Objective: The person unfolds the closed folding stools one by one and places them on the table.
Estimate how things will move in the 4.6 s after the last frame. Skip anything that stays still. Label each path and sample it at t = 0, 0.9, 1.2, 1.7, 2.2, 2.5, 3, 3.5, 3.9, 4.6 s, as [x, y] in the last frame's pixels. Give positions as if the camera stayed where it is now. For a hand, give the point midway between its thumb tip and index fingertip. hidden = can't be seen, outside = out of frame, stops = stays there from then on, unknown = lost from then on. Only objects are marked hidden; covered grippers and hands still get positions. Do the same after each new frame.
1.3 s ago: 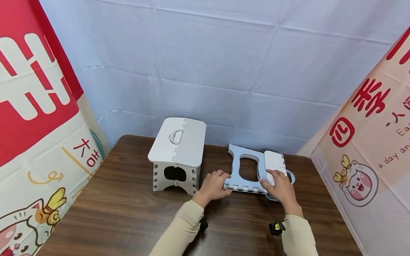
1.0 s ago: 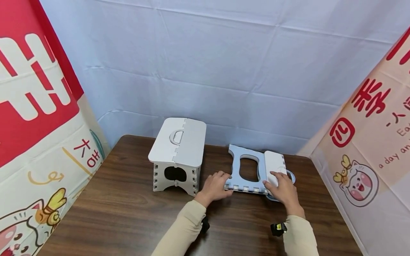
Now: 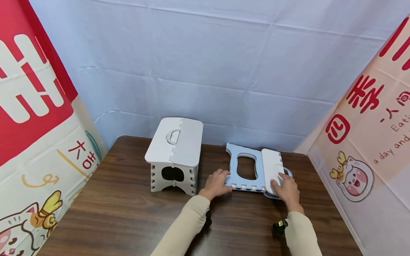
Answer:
light blue and white folding stool: [256, 169] [256, 168] [256, 169] [256, 168] [257, 169] [258, 169] [260, 170] [262, 170] stops
left hand: [236, 180] [237, 181] [237, 182] [236, 182] [236, 182] [237, 184] [240, 186] [241, 187] [242, 187] [244, 190]
right hand: [281, 177] [287, 181] [287, 182] [287, 182] [288, 182] [294, 181] [298, 180] [301, 177] [303, 176] [307, 172]

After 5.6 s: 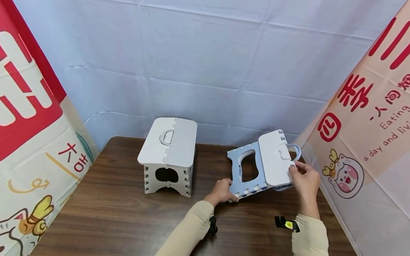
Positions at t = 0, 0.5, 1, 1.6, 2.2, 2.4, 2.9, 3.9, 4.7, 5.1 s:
light blue and white folding stool: [260, 164] [259, 164] [258, 162] [256, 160] [255, 158] [253, 157] [250, 156] [243, 155] stops
right hand: [299, 165] [297, 162] [294, 158] [286, 154] [281, 152] [278, 150] [272, 148] [258, 145] stops

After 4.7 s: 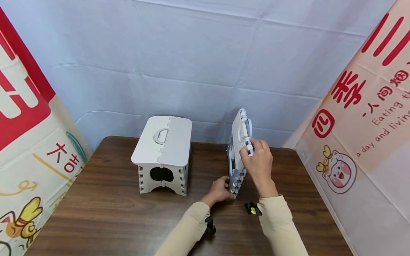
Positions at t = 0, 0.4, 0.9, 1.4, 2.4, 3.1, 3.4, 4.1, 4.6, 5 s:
left hand: [238, 188] [238, 184] [240, 178] stops
right hand: [253, 143] [253, 143] [253, 143] [253, 143] [252, 144] [258, 154] [257, 159] [255, 167] [248, 171] [245, 174]

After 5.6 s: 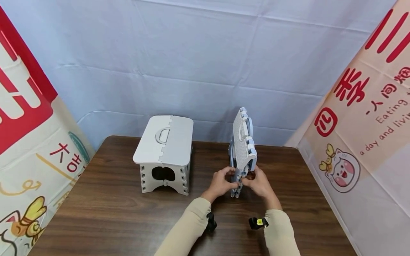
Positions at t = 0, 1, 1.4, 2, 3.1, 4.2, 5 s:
left hand: [243, 176] [242, 177] [242, 178] [240, 178] [236, 180] [234, 181] [232, 179]
right hand: [247, 173] [250, 174] [253, 176] [256, 175] [262, 175] [265, 178] [266, 177]

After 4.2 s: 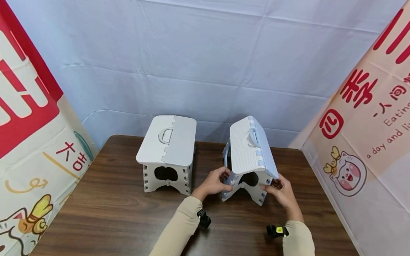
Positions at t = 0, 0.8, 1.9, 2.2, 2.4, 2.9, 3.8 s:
left hand: [236, 182] [234, 181] [234, 180] [235, 180] [236, 177] [234, 174] [240, 166]
right hand: [268, 180] [269, 179] [269, 179] [269, 179] [272, 177] [275, 175] [275, 165]

